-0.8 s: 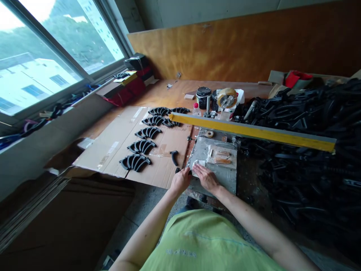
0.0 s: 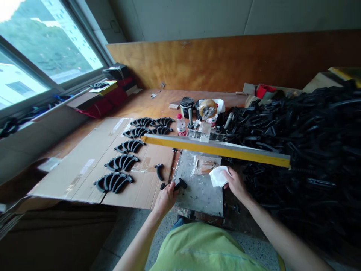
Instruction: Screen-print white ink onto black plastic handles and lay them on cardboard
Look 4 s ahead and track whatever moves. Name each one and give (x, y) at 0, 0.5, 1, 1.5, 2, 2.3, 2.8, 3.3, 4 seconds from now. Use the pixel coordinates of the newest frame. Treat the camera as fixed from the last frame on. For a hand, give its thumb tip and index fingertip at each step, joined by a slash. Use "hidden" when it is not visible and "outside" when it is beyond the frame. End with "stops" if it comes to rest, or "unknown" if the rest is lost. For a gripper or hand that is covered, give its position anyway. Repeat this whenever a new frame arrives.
screen printing frame with green mesh: (212, 148) (212, 148) (212, 148) (212, 148) (201, 175) (199, 181) (199, 179) (199, 180) (210, 148)
small squeegee: (206, 130) (206, 130) (206, 130) (206, 130) (206, 130) (204, 142) (199, 163) (200, 170) (204, 131)
black plastic handle: (177, 187) (179, 185) (231, 172) hidden hidden hidden hidden hidden hidden
black plastic handle: hidden hidden (234, 139) (205, 164) hidden hidden hidden hidden (206, 165)
left hand: (175, 191)/(176, 188) (174, 189)/(175, 188) (224, 180)/(223, 177) (172, 151)/(174, 148) (170, 154)/(178, 155) (178, 172)/(176, 163) (178, 173)/(178, 166) (178, 172)/(177, 166) (170, 142)/(175, 140)
right hand: (224, 172)/(220, 169) (225, 131)/(221, 128) (239, 142)/(235, 142) (212, 166)/(207, 164) unknown

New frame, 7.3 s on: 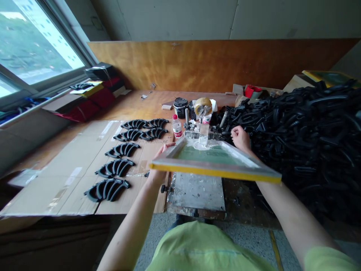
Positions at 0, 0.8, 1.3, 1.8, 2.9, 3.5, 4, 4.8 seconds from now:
screen printing frame with green mesh: (209, 157) (211, 142) (211, 142) (205, 176) (202, 180) (214, 142) stops
small squeegee: (204, 131) (204, 131) (204, 131) (204, 131) (202, 164) (206, 129) stops
black plastic handle: hidden (142, 189) (146, 183) stops
black plastic handle: hidden (253, 162) (210, 160) hidden hidden (205, 164) (184, 186) hidden
left hand: (168, 148)/(174, 145) (146, 188)/(150, 193) (161, 157)/(163, 160) (170, 168)/(174, 165) (177, 179)/(175, 172) (165, 138)/(172, 136) (185, 184)/(188, 186) unknown
right hand: (230, 133)/(229, 132) (255, 164)/(249, 164) (210, 163)/(206, 160) (224, 154)/(221, 154) (204, 164)/(201, 163) (218, 157)/(217, 154) (195, 191)/(195, 187) unknown

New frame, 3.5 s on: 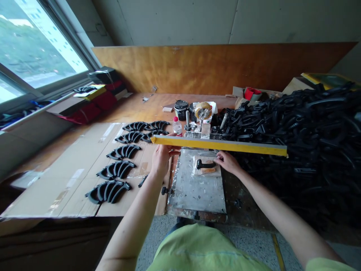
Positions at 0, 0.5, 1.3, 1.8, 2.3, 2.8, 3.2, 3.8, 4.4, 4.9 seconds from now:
white wiping cloth: hidden hidden hidden hidden (235, 137) (187, 184) (190, 195) (219, 176) hidden hidden
black plastic handle: (206, 165) (180, 188) hidden hidden (179, 190) (180, 192) (179, 194) (179, 195) (181, 199) (233, 178)
left hand: (166, 139)/(173, 137) (186, 185)/(189, 188) unknown
right hand: (218, 158)/(218, 156) (196, 192)/(196, 189) unknown

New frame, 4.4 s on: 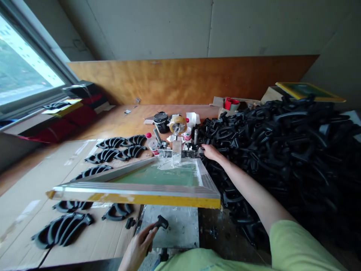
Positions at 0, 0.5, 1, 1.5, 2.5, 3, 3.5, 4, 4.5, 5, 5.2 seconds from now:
screen printing frame with green mesh: (158, 179) (158, 179) (158, 179) (156, 213) (165, 212) (152, 222) (142, 188) (142, 188) (142, 188) (148, 224) (162, 217)
small squeegee: (177, 148) (177, 148) (177, 148) (177, 148) (158, 190) (155, 167) (147, 165) stops
black plastic handle: (157, 226) (215, 195) (215, 195) (215, 195) (215, 195) (215, 195) (215, 195) (215, 195) hidden hidden hidden
black plastic handle: hidden hidden (185, 184) hidden hidden hidden (181, 184) (106, 230) (103, 226) stops
left hand: (156, 228)/(158, 224) (196, 209)/(198, 202) (119, 187)/(127, 179) (118, 194)/(134, 190) (142, 208)/(146, 197) (128, 204)/(139, 194) (135, 188)/(146, 184) (111, 227)/(117, 229) (116, 199)/(121, 207) (115, 200)/(134, 193) (136, 213)/(141, 199)
right hand: (204, 150)/(198, 149) (242, 147)/(241, 146) (183, 190)/(180, 188) (201, 179)/(196, 175) (172, 190)/(171, 192) (176, 162)/(174, 152) (181, 193)/(181, 189) (221, 169)/(217, 167) (188, 186)/(185, 182) unknown

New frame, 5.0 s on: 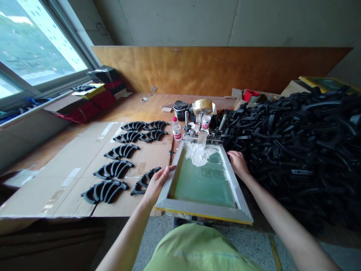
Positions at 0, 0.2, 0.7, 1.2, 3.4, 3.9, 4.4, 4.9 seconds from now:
screen printing frame with green mesh: (203, 177) (200, 182) (199, 181) (201, 182) (214, 143) stops
small squeegee: (202, 138) (202, 138) (198, 168) (197, 151) (205, 131) stops
white wiping cloth: hidden hidden hidden hidden hidden (235, 135) (188, 180) (178, 197)
black plastic handle: hidden hidden hidden hidden hidden (176, 188) (175, 195) (172, 195)
left hand: (168, 162)/(175, 161) (175, 178)/(173, 171) (175, 180)/(175, 175) (174, 177)/(174, 172) unknown

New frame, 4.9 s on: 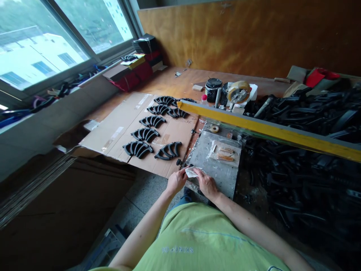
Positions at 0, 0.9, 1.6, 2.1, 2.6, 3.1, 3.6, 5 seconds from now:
screen printing frame with green mesh: (251, 126) (251, 126) (251, 126) (251, 126) (251, 126) (251, 126) (231, 150) (216, 165)
small squeegee: (236, 116) (236, 116) (236, 116) (236, 116) (236, 116) (236, 116) (236, 116) (220, 156)
white wiping cloth: (192, 172) (212, 164) (249, 160) hidden hidden hidden hidden hidden
black plastic handle: (187, 169) (194, 170) (214, 162) hidden hidden hidden hidden hidden
left hand: (187, 173)/(188, 168) (194, 172)/(194, 168) (214, 162)/(214, 161) (238, 170)/(235, 181) (239, 173)/(235, 170) (197, 136)/(198, 134) (189, 124)/(197, 131) (194, 155)/(193, 150)
right hand: (199, 177)/(193, 169) (210, 162)/(210, 161) (247, 160)/(248, 159) (259, 125)/(256, 116) (328, 140)/(315, 138) (226, 155)/(222, 151) (257, 151)/(250, 146) (222, 157)/(218, 157)

